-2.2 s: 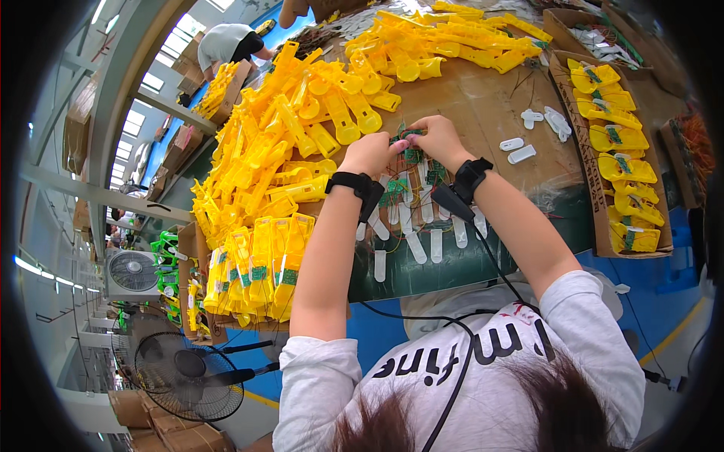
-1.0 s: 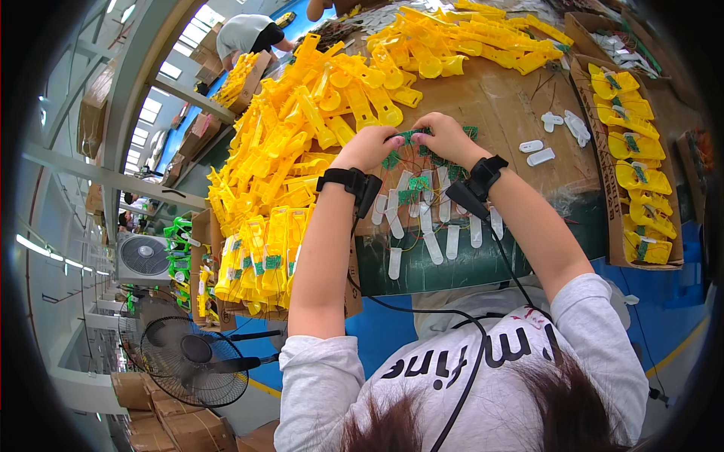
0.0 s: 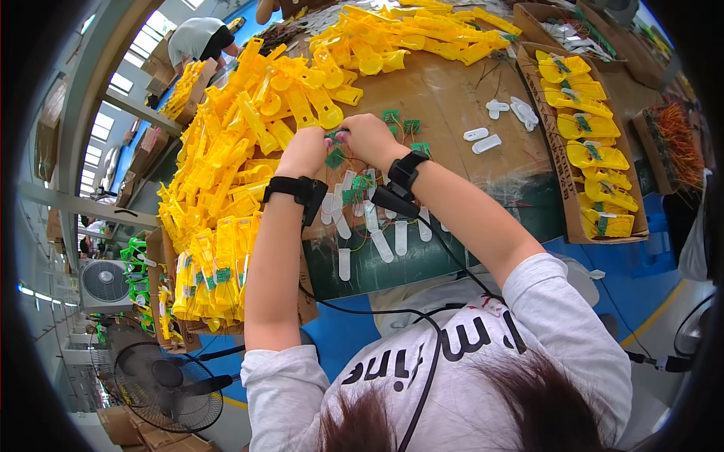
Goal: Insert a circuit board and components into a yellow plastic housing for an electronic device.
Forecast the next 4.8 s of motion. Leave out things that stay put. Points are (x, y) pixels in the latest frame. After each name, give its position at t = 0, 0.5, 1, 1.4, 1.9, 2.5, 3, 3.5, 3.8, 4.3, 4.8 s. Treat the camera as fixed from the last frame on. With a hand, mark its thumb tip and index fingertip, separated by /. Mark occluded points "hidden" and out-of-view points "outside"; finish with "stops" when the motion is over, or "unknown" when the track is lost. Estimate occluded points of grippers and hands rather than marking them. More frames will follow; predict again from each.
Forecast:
yellow plastic housing: hidden hidden hidden hidden (363, 43) (360, 142) (368, 146) (370, 147) (369, 147) (382, 147) (377, 147)
white oblong plastic piece: (476, 133) (476, 133) (476, 133) (476, 133) (476, 133) (476, 133) (480, 136) (419, 127) (417, 133) (398, 157) (389, 156)
green circuit board with wires: (334, 136) (337, 132) (319, 144) stops
left hand: (332, 141)/(323, 144) (328, 135)/(320, 140) (387, 240)/(360, 210) (350, 188)/(346, 183) (361, 143)/(371, 160) (355, 141)/(373, 124) (359, 148)/(378, 126) (363, 148)/(378, 127) (361, 149)/(375, 129) (374, 151)/(382, 131) (379, 154)/(380, 134)
right hand: (338, 137)/(345, 134) (340, 137)/(344, 130) (439, 216)/(428, 180) (415, 134)/(419, 137) (391, 71)/(385, 62) (406, 164)/(400, 155) (478, 148)/(481, 132) (438, 123)/(423, 126) (422, 142)/(420, 131) (405, 168)/(398, 146) (399, 172)/(393, 152)

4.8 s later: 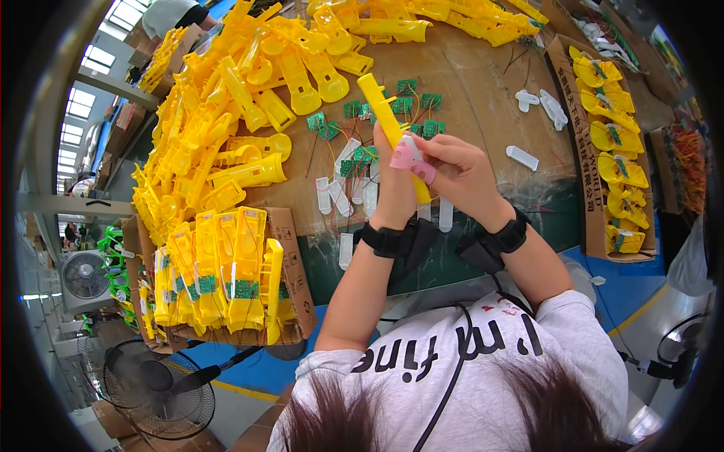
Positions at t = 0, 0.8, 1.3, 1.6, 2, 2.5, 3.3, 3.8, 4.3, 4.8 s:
yellow plastic housing: (391, 131) (353, 130) (377, 129) (380, 134) (379, 134) (396, 130) (401, 123) (403, 124) (407, 125) (399, 117)
white oblong plastic piece: (407, 145) (365, 144) (394, 153) (383, 147) (387, 150) (413, 165) (391, 148) stops
green circuit board with wires: (434, 129) (441, 114) (439, 131) (445, 127) (442, 126) (446, 123) (414, 155) stops
left hand: (396, 141)/(394, 115) (391, 141)/(360, 101) (421, 151)/(383, 105) (410, 145)/(392, 108) (415, 148)/(391, 111) (432, 159)/(404, 112) (379, 135)/(405, 112) (382, 136)/(408, 116) (388, 134)/(409, 116) (390, 137)/(408, 116)
right hand: (420, 166)/(414, 141) (451, 128)/(452, 116) (450, 134)/(442, 120) (454, 131)/(448, 119) (452, 128)/(449, 118) (454, 122)/(452, 118) (430, 155)/(425, 145) stops

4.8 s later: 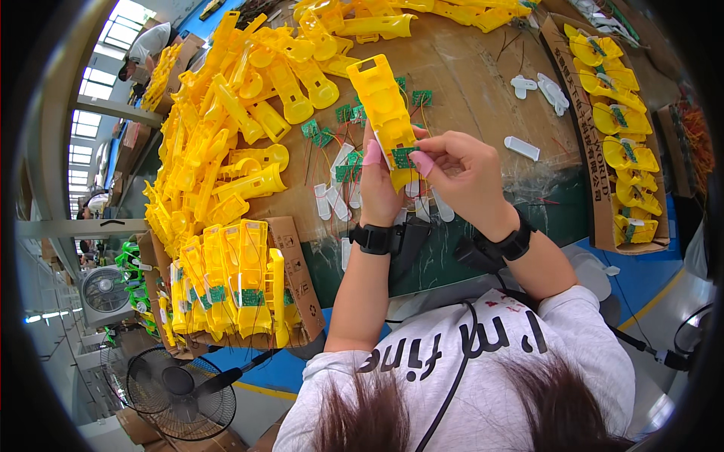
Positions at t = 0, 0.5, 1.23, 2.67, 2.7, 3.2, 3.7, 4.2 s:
left hand: (379, 140)/(396, 117) (371, 140)/(387, 113) (375, 140)/(396, 117) (407, 141)/(398, 116) (406, 141)/(396, 115) (404, 144)/(399, 119) (404, 148)/(400, 122) (410, 150)/(398, 121)
right hand: (420, 159)/(420, 147) (419, 159)/(420, 149) (417, 165)/(420, 156) (427, 147)/(427, 138) (428, 145)/(428, 135) (423, 150)/(416, 142) stops

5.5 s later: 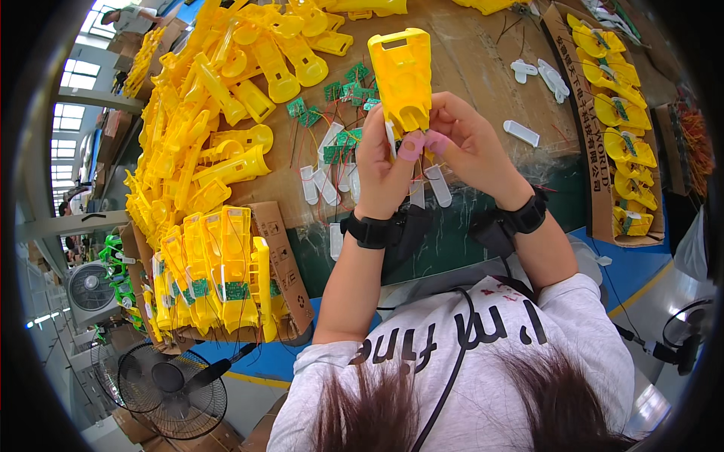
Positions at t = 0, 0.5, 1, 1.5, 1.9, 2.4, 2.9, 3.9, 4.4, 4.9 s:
yellow plastic housing: (405, 93) (427, 80) (440, 85) (402, 79) (401, 89) (403, 88) (440, 73) (425, 83) (345, 129) (344, 132)
white oblong plastic piece: (390, 133) (405, 113) (409, 114) (382, 115) (382, 130) (383, 129) (410, 100) (415, 108) (341, 149) (351, 148)
green circuit board with wires: (414, 136) (416, 122) (417, 124) (406, 122) (399, 137) (397, 136) (421, 110) (432, 115) (368, 141) (367, 139)
left hand: (418, 134)/(407, 104) (416, 129)/(408, 97) (416, 130)/(410, 96) (403, 126)/(391, 93) (409, 133)/(397, 103) (411, 133)/(400, 104) (415, 122)/(410, 96) (406, 116)/(409, 87) (314, 124)/(330, 100) (310, 136)/(318, 103)
right hand: (425, 139)/(414, 112) (429, 119)/(423, 95) (428, 119)/(429, 92) (424, 128)/(413, 95) (426, 137)/(415, 100) (425, 138)/(416, 99) (432, 112)/(433, 84) (431, 107)/(426, 82) (403, 163)/(393, 134) (499, 141)/(455, 144)

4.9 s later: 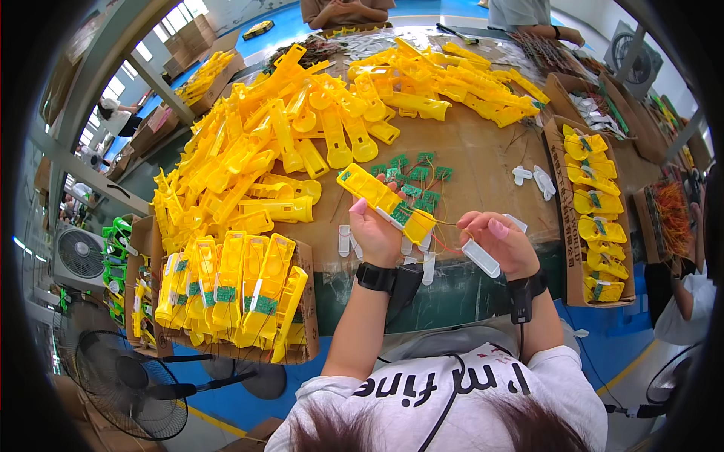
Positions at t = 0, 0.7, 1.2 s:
yellow plastic housing: (386, 203) (419, 205) (431, 210)
white oblong plastic piece: (388, 217) (416, 228) (432, 236)
green circuit board with wires: (402, 212) (426, 228) (440, 222)
left hand: (361, 200)/(371, 177) (410, 205)/(416, 175) (435, 216)/(431, 182)
right hand: (498, 222)/(468, 223) (467, 182)/(454, 176) (470, 185)/(455, 174)

